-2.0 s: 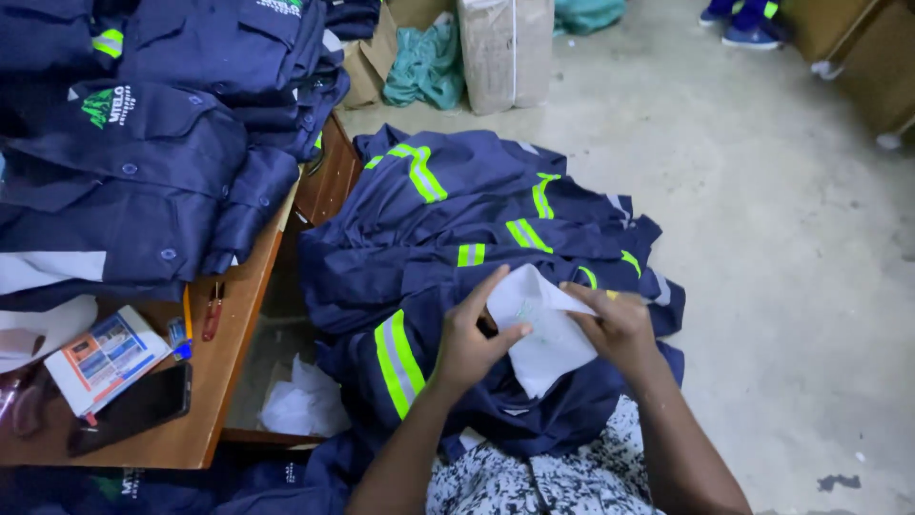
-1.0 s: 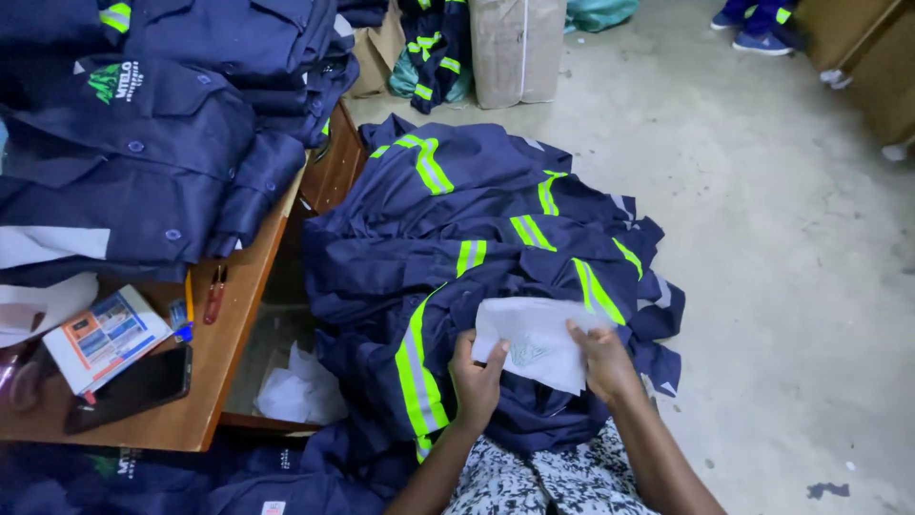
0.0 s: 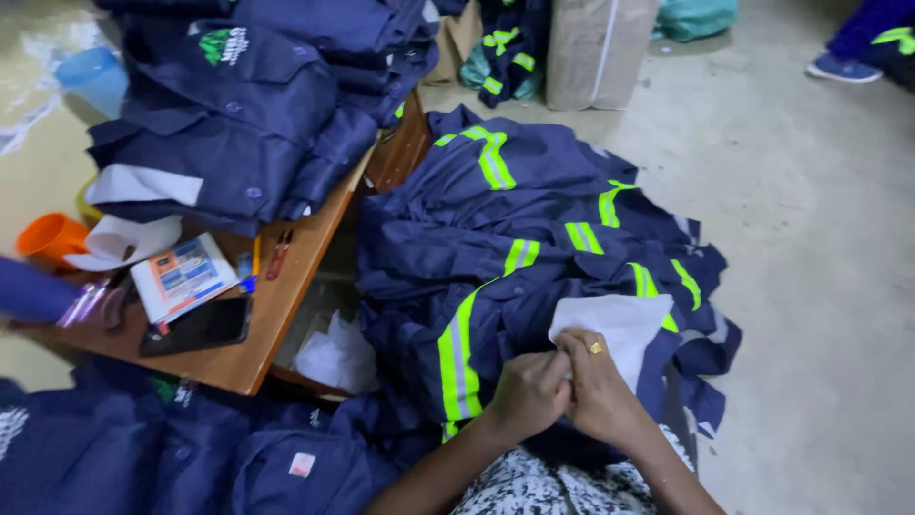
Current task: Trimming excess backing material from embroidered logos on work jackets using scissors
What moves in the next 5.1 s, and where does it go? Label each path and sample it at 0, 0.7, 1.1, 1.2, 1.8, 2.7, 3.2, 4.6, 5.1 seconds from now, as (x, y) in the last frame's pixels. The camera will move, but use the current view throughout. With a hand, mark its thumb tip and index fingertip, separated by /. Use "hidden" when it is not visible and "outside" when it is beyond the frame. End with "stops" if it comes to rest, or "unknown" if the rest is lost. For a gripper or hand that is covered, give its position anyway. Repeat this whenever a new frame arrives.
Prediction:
large black-handled scissors: (116, 303) (116, 303) (116, 303) (116, 303) (125, 284) (93, 270) (672, 340) (569, 410) (572, 382)
navy work jacket with reflective stripes: (536, 358) (543, 358) (530, 354) (530, 350) (537, 346) (533, 361) (541, 351) (546, 345) (548, 341)
white embroidery backing sheet: (612, 329) (632, 315) (625, 318) (626, 312) (636, 311) (612, 299) (613, 308) (633, 311) (639, 319)
left hand: (561, 378)/(564, 369) (290, 311)/(291, 314) (353, 329)/(356, 337) (294, 313)/(293, 320) (89, 315)/(45, 315) (48, 385)/(54, 401) (592, 388)/(591, 370) (534, 464)/(531, 456) (541, 434)/(528, 431)
right hand: (564, 388)/(555, 338) (586, 342)/(611, 365) (582, 343)/(592, 357) (582, 337)/(596, 353) (582, 336)/(588, 344) (563, 339)/(585, 315) (652, 340)/(613, 343) (647, 307)/(632, 306) (620, 350)/(619, 321)

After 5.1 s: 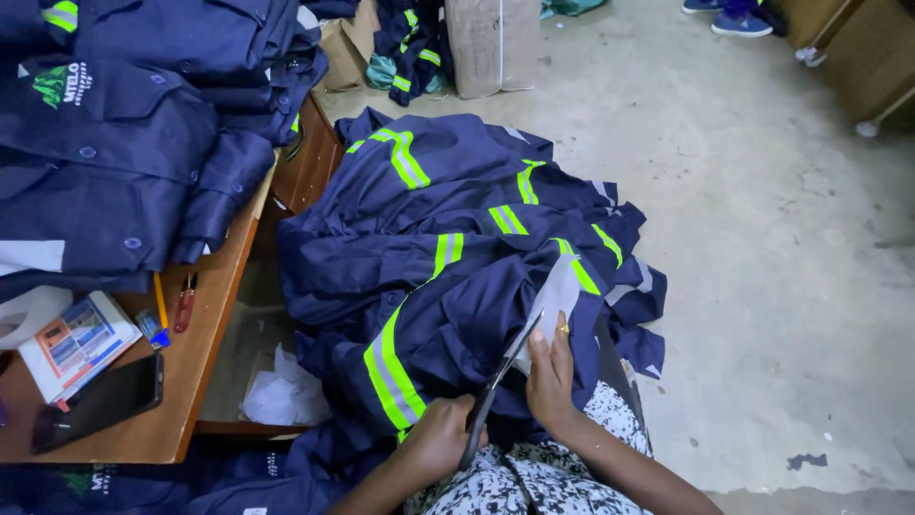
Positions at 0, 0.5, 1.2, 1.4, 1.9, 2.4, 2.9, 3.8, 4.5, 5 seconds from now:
large black-handled scissors: (495, 381) (481, 375) (435, 376) (437, 387) (439, 387) (445, 392) (433, 399) (425, 410) (461, 403) (478, 396)
navy work jacket with reflective stripes: (472, 340) (464, 335) (482, 322) (481, 326) (476, 327) stops
white embroidery backing sheet: (553, 303) (539, 324) (553, 358) (546, 378) (526, 385) (524, 390) (519, 407) (517, 413) stops
left hand: (481, 435)/(468, 434) (455, 431)/(438, 431) (377, 415)/(366, 416) (379, 425)/(363, 430) (393, 433)/(372, 434) (404, 438)/(380, 441) (375, 437)/(357, 449) (365, 448)/(328, 442) (424, 433)/(386, 438) (434, 427)/(402, 432)
right hand: (539, 337)/(536, 308) (521, 360)/(525, 331) (531, 370)/(528, 362) (511, 394)/(503, 384) (480, 413)/(478, 409) (477, 423)/(474, 414) (483, 445)/(480, 435) (486, 449)/(481, 401) (481, 456)/(471, 418) (483, 465)/(473, 430)

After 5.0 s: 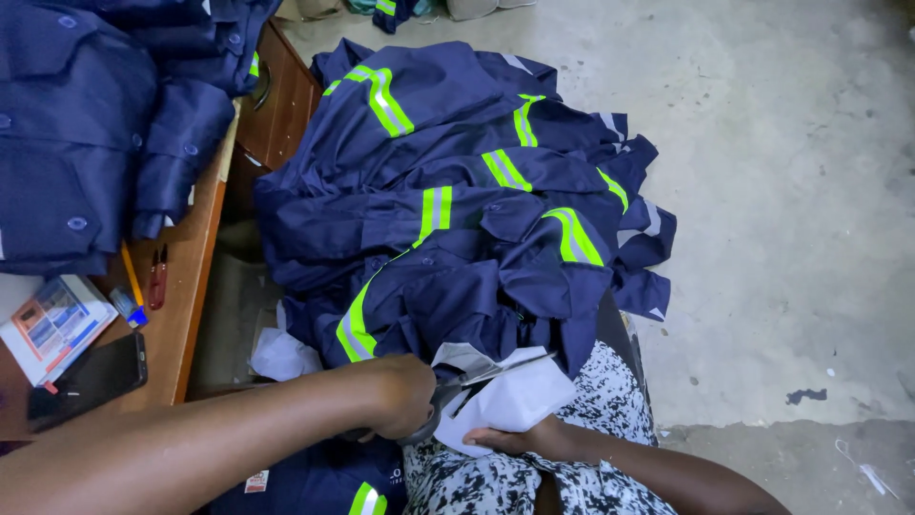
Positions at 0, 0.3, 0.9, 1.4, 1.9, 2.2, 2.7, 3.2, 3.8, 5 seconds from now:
large black-handled scissors: (469, 381) (458, 370) (425, 304) (440, 240) (424, 238) (493, 194) (482, 203) (423, 301) (466, 366) (480, 344)
navy work jacket with reflective stripes: (463, 300) (463, 298) (461, 313) (459, 303) (458, 293) (446, 277) (451, 282) (441, 283) stops
white embroidery backing sheet: (512, 396) (514, 398) (539, 325) (495, 334) (513, 260) (501, 261) (512, 243) (493, 238) (501, 233) (499, 273)
left hand: (424, 411)/(392, 416) (412, 397)/(390, 396) (446, 328)/(429, 322) (453, 286)/(439, 283) (451, 276)/(439, 274) (499, 236)/(493, 225) (481, 243)/(476, 241) (435, 362)/(438, 357) (462, 439)/(463, 438) (500, 379)/(496, 381)
right hand: (477, 445)/(467, 409) (485, 453)/(478, 439) (565, 333)/(563, 315) (501, 323)/(498, 325) (519, 263)/(525, 279) (512, 288)/(508, 277) (531, 270)/(547, 287) (512, 241)/(494, 249) (516, 243)/(500, 242) (502, 307)/(489, 304)

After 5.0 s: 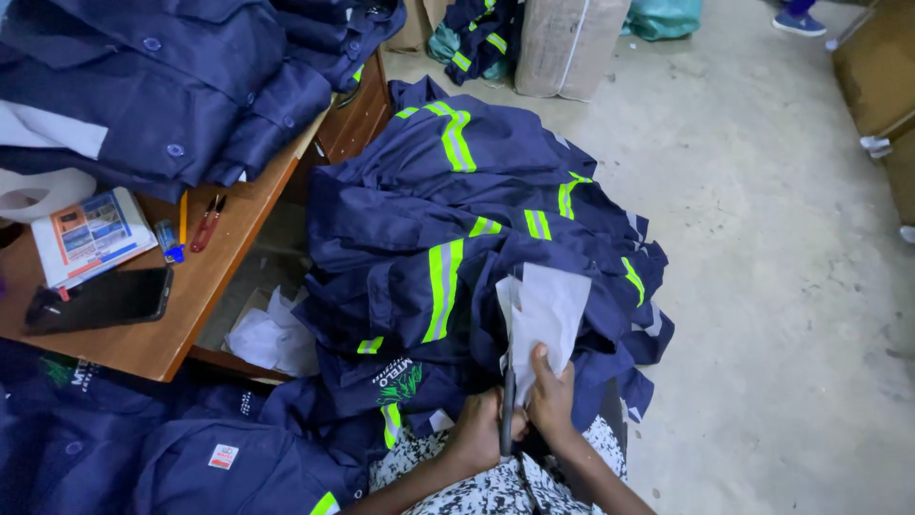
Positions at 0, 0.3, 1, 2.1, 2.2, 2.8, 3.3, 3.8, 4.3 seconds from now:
large black-handled scissors: (509, 379) (497, 379) (445, 416) (493, 441) (495, 437) (526, 389) (524, 384) (514, 387) (457, 315)
navy work jacket with reflective stripes: (486, 312) (487, 312) (504, 318) (547, 324) (540, 324) (530, 321) (522, 314) (519, 316) (515, 328)
white embroidery backing sheet: (545, 318) (570, 330) (610, 368) (606, 391) (600, 388) (576, 399) (549, 399) (533, 401) (597, 410)
left hand: (522, 417)/(515, 419) (460, 423)/(458, 424) (390, 448)/(389, 444) (460, 484)/(445, 483) (466, 484)/(458, 482) (496, 448)/(486, 444) (502, 444)/(485, 437) (500, 450)/(494, 453) (473, 350)/(446, 321)
right hand: (541, 349)/(525, 344) (577, 381)/(573, 365) (579, 359)/(571, 342) (590, 369)/(588, 370) (594, 360)/(585, 357) (570, 368)/(572, 370) (544, 382)/(548, 381) (525, 387)/(523, 373) (582, 399)/(576, 384)

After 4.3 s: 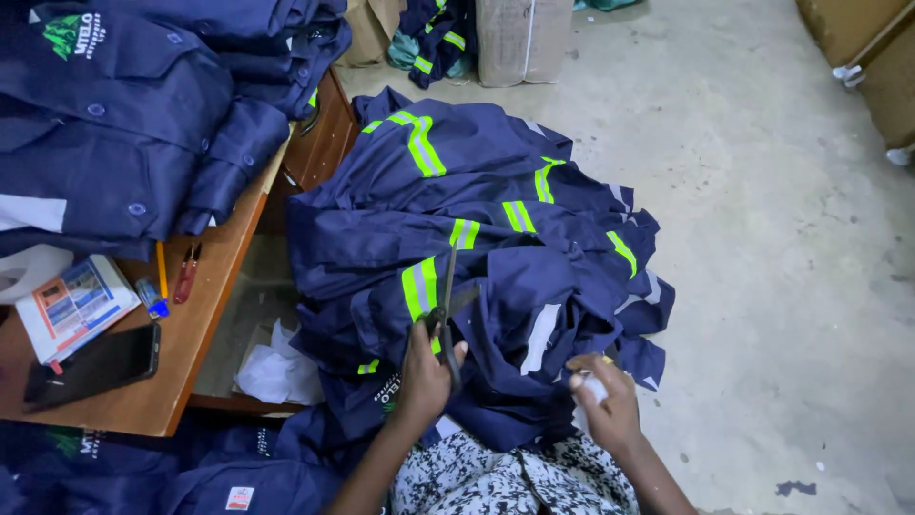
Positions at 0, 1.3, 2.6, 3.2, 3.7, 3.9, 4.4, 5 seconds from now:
large black-handled scissors: (443, 315) (440, 176) (451, 268) (429, 335) (394, 345) (402, 350) (439, 325) (420, 316)
navy work jacket with reflective stripes: (493, 322) (490, 191) (495, 182) stops
navy work jacket with reflective stripes: (383, 401) (383, 401) (660, 343) (520, 369) (501, 358) (520, 338) (538, 332) (535, 345)
white embroidery backing sheet: (590, 392) (595, 189) (877, 430) (615, 471) (552, 455) hidden hidden hidden
white embroidery backing sheet: hidden hidden hidden hidden (476, 399) (518, 372) (530, 400) (528, 390)
left hand: (463, 348)/(433, 322) (433, 203)/(416, 176) (473, 294)/(451, 291) (440, 395)/(446, 398) (441, 405)/(418, 413) (468, 405)/(466, 359) (471, 396)/(492, 355) (472, 381)/(475, 345)
right hand: (574, 383)/(567, 368) (583, 177)/(598, 179) (820, 401)/(833, 393) (560, 417)/(557, 418) (488, 410)/(476, 406) (573, 363)/(582, 367) (544, 403)/(539, 396) (545, 435)/(530, 392)

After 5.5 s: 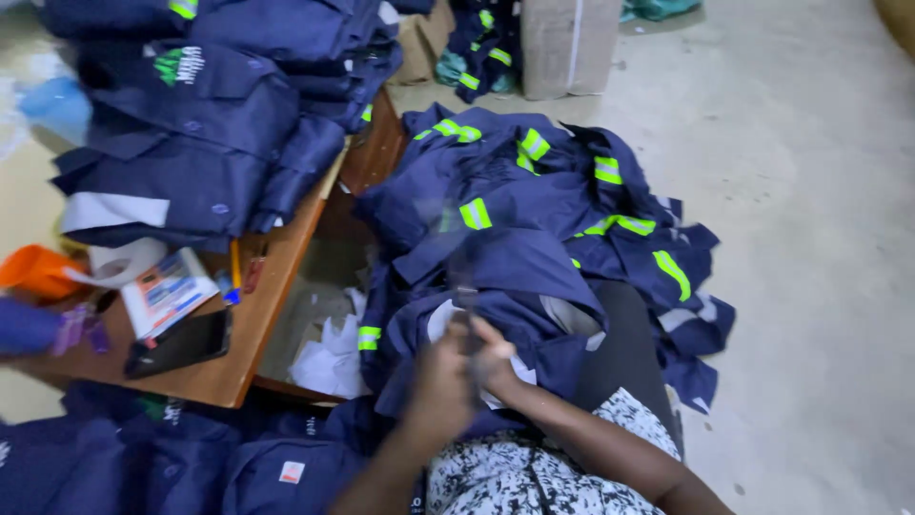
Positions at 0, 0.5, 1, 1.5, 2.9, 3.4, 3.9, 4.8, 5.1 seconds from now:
large black-handled scissors: (463, 300) (451, 304) (455, 281) (494, 301) (470, 348) (523, 361) (502, 326) (482, 449) (475, 457)
navy work jacket with reflective stripes: (508, 308) (514, 293) (520, 284) (526, 289) (558, 279) (548, 286) (546, 294) (538, 293) (536, 291)
white embroidery backing sheet: hidden (562, 374) (554, 377) (592, 387) (605, 427) (597, 458) (576, 449) (568, 451) (570, 456)
white embroidery backing sheet: (446, 322) (502, 318) (503, 306) (537, 319) (554, 342) (579, 343) (591, 350) (581, 352) (580, 350)
left hand: (480, 351)/(484, 350) (460, 334)/(443, 329) (486, 320)/(477, 297) (513, 319)/(494, 311) (514, 378)/(499, 404) (536, 392)/(527, 379) (515, 374)/(515, 364) (448, 499)/(431, 509) outside
right hand: (476, 344)/(457, 320) (512, 297)/(529, 290) (509, 311)/(514, 311) (544, 329)/(539, 323) (591, 340)/(585, 349) (556, 389)/(558, 397) (551, 374)/(571, 408) (555, 372)/(565, 395) (558, 374)/(554, 386)

